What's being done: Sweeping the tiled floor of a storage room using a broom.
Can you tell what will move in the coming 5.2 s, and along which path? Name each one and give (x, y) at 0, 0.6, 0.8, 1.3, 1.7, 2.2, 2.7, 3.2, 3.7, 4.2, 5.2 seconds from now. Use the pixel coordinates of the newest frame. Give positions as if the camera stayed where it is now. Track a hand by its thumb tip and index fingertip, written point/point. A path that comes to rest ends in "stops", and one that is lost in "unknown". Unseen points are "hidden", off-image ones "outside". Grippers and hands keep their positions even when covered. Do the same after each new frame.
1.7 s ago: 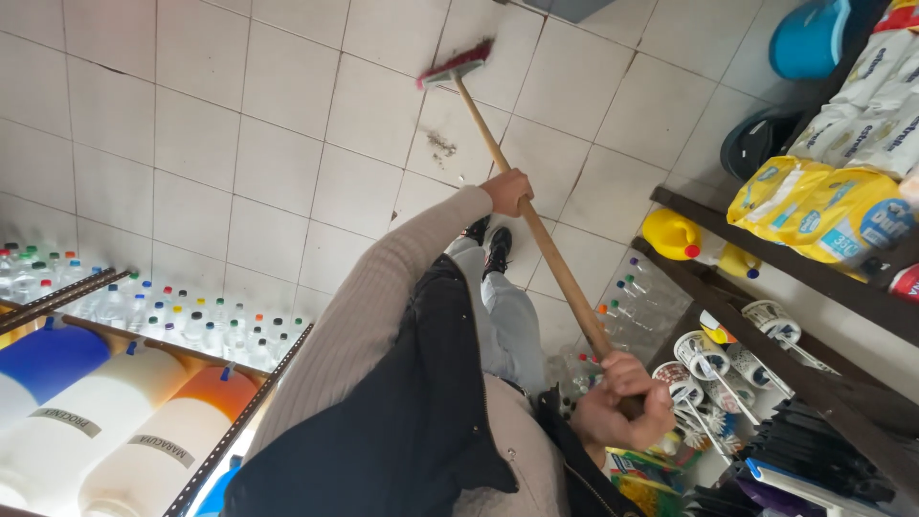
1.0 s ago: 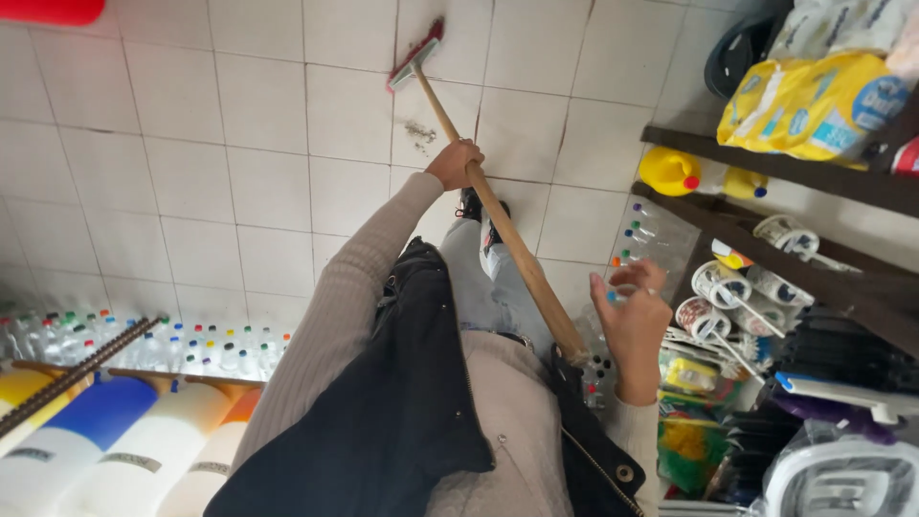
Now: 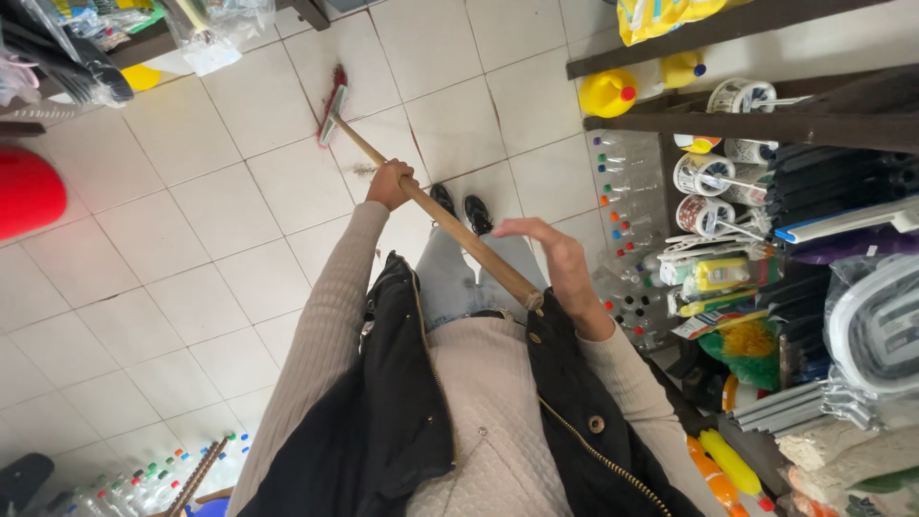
wooden-handled broom with red bristles: (404, 182) (333, 151) (360, 156) (449, 164) (370, 221) (496, 52) outside (531, 27) outside outside outside
left hand: (416, 182)/(411, 180) (347, 148)/(347, 147) (383, 158)/(373, 160) (483, 171)/(466, 179) (393, 225)/(385, 232) (506, 76)/(498, 89) outside (538, 78)/(532, 79) (541, 15)/(533, 27) (475, 30)/(466, 51) outside
right hand: (549, 241)/(511, 233) (458, 218)/(433, 235) (486, 212)/(472, 229) (700, 254)/(673, 257) (485, 202)/(479, 213) outside outside outside outside outside outside

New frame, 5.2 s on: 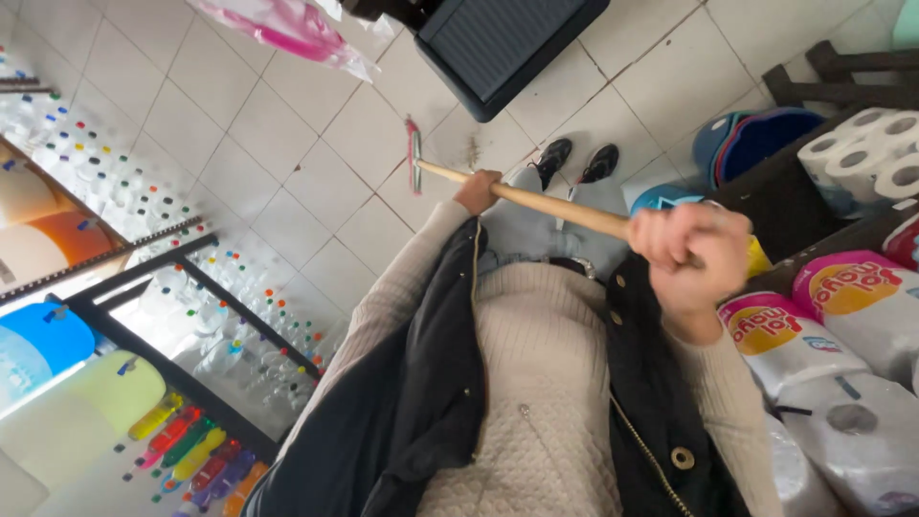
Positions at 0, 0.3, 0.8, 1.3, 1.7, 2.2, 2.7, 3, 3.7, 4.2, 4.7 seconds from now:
wooden-handled broom with red bristles: (495, 188) (435, 217) (562, 160) (715, 55) (615, 114) (373, 221) (456, 210) (395, 200) (407, 202) (365, 231) (306, 240)
left hand: (500, 187)/(496, 185) (457, 207)/(450, 197) (570, 135)/(570, 128) (719, 38)/(712, 37) (624, 82)/(619, 79) (407, 180)/(407, 177) (515, 183)/(521, 176) (438, 172)/(432, 161) (475, 173)/(465, 179) (422, 207)/(418, 208) (343, 209)/(322, 209)
right hand: (685, 234)/(681, 260) (514, 244)/(520, 246) (742, 154)/(783, 160) outside outside (413, 274)/(432, 271) (525, 334)/(537, 346) (510, 308)/(530, 311) (455, 324)/(471, 344) (415, 363)/(440, 362) (312, 267)/(325, 268)

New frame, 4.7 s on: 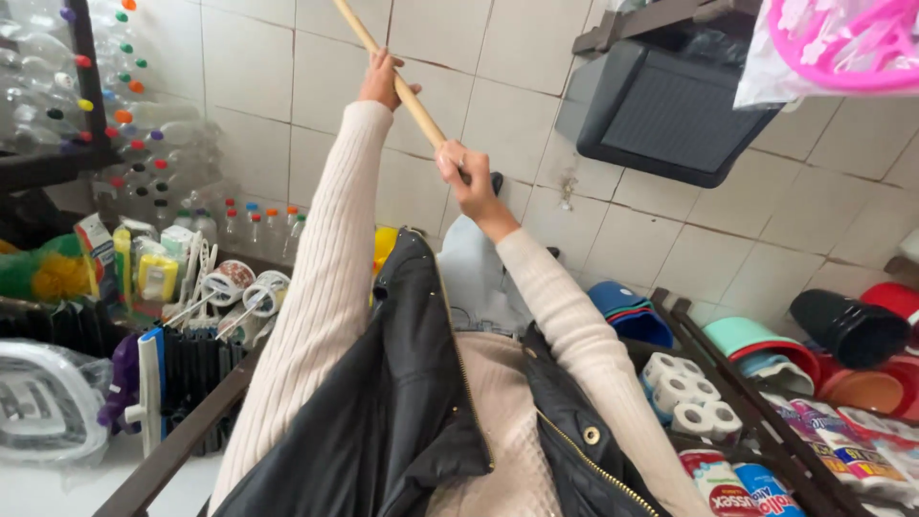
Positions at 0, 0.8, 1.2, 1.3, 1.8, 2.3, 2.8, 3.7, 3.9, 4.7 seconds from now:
wooden-handled broom with red bristles: (399, 86) (567, 256) (488, 226) (533, 234) (702, 315) (722, 314) (738, 322) outside outside outside
left hand: (425, 85)/(403, 56) (565, 251)/(557, 244) (481, 192)/(479, 174) (517, 202)/(517, 184) (663, 265)/(651, 264) (663, 273)/(656, 270) (661, 279)/(659, 278) (859, 288)/(856, 287) (889, 294)/(893, 292) (888, 277)/(871, 285)
right hand: (445, 155)/(450, 167) (691, 507)/(685, 500) (564, 365)/(587, 367) (616, 378)/(629, 383) (907, 490)/(896, 505) outside outside outside outside outside

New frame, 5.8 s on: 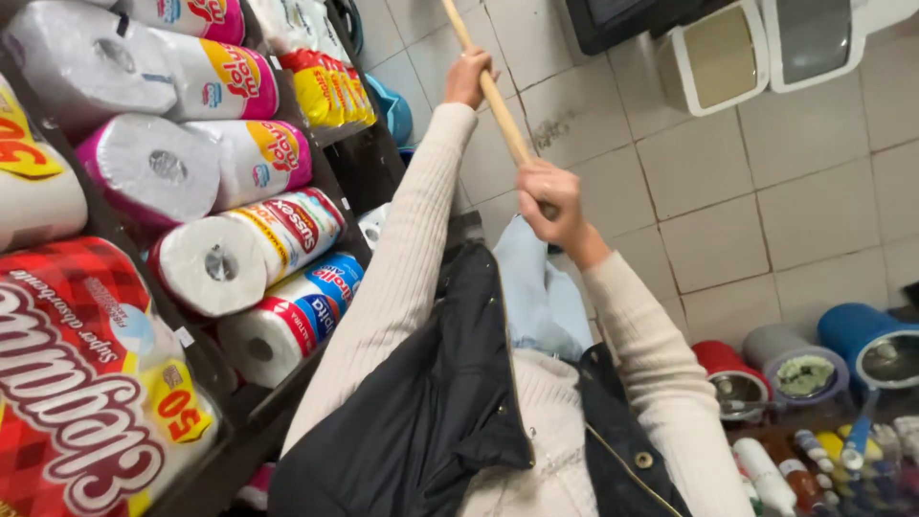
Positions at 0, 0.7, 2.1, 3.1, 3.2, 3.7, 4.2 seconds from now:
wooden-handled broom with red bristles: (485, 80) (563, 200) (666, 286) (560, 257) (557, 263) (572, 262) (621, 266)
left hand: (497, 78)/(486, 75) (584, 215)/(567, 206) (663, 288)/(654, 284) (562, 259)/(552, 265) (560, 262)/(551, 267) (570, 267)/(567, 266) (627, 265)/(627, 264)
right hand: (523, 197)/(528, 204) (656, 386)/(660, 396) outside (765, 450)/(750, 469) (752, 448)/(738, 466) (761, 484)/(747, 492) unknown

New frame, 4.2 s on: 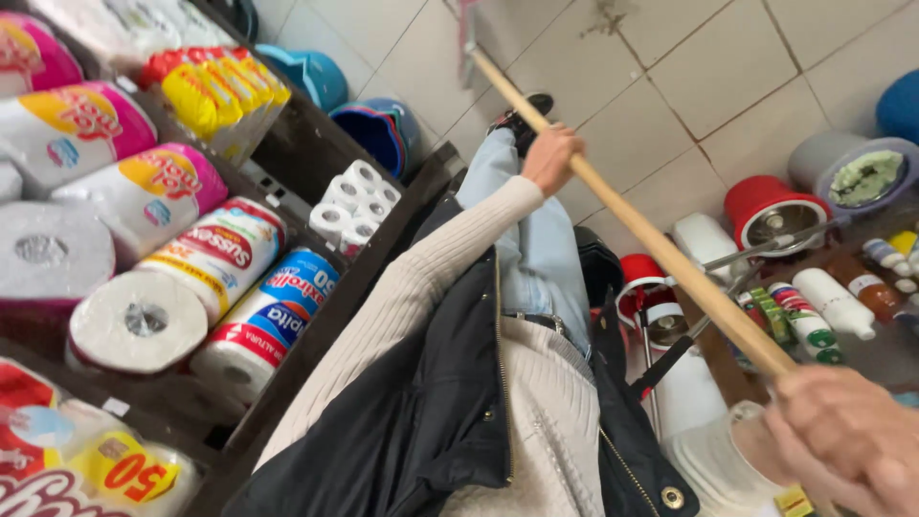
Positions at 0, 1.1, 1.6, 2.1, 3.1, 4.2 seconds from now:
wooden-handled broom with red bristles: (573, 159) (704, 134) (746, 149) (814, 31) outside outside
left hand: (581, 156)/(578, 155) (643, 133)/(646, 132) (648, 138)/(650, 134) (700, 39)/(707, 27) outside outside

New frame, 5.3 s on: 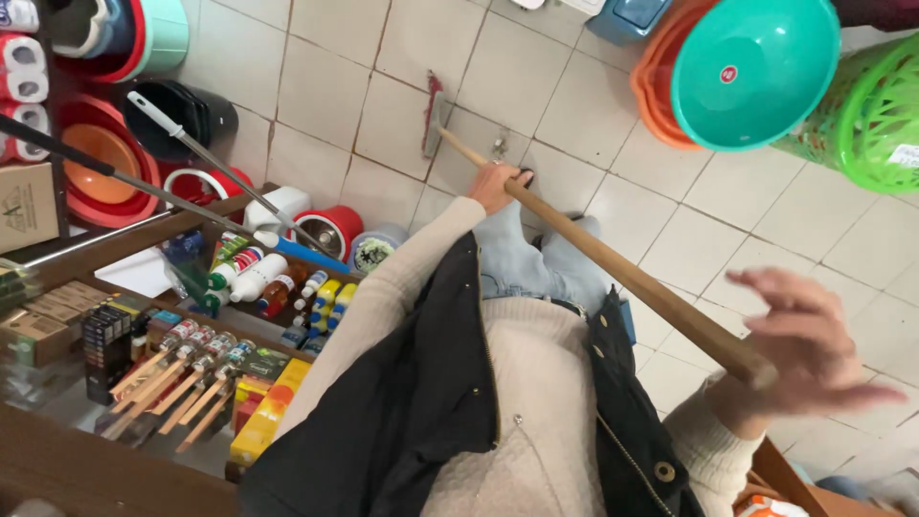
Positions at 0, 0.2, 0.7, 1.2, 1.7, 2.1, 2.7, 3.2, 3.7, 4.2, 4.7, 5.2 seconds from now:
wooden-handled broom with red bristles: (510, 185) (481, 180) (495, 160) (529, 108) (350, 42) (182, 22) (425, 75) (429, 76) (586, 202) (588, 194) (646, 259) (550, 232)
left hand: (532, 176)/(511, 185) (503, 170)/(493, 174) (511, 145)/(501, 152) (533, 108)/(527, 105) (398, 64)/(398, 61) (251, 44)/(253, 48) (469, 104)/(483, 101) (451, 90)/(463, 79) (573, 199)/(588, 200) (585, 180)/(597, 182) (623, 250)/(630, 249) (518, 214)/(535, 209)
right hand: (894, 385)/(766, 323) (770, 259)/(697, 283) (813, 56)/(734, 38) outside outside outside (496, 127)/(494, 170) (517, 200)/(518, 203) (687, 340)/(680, 368) (676, 346)/(677, 367) (736, 441)/(730, 469) (644, 345)/(659, 358)

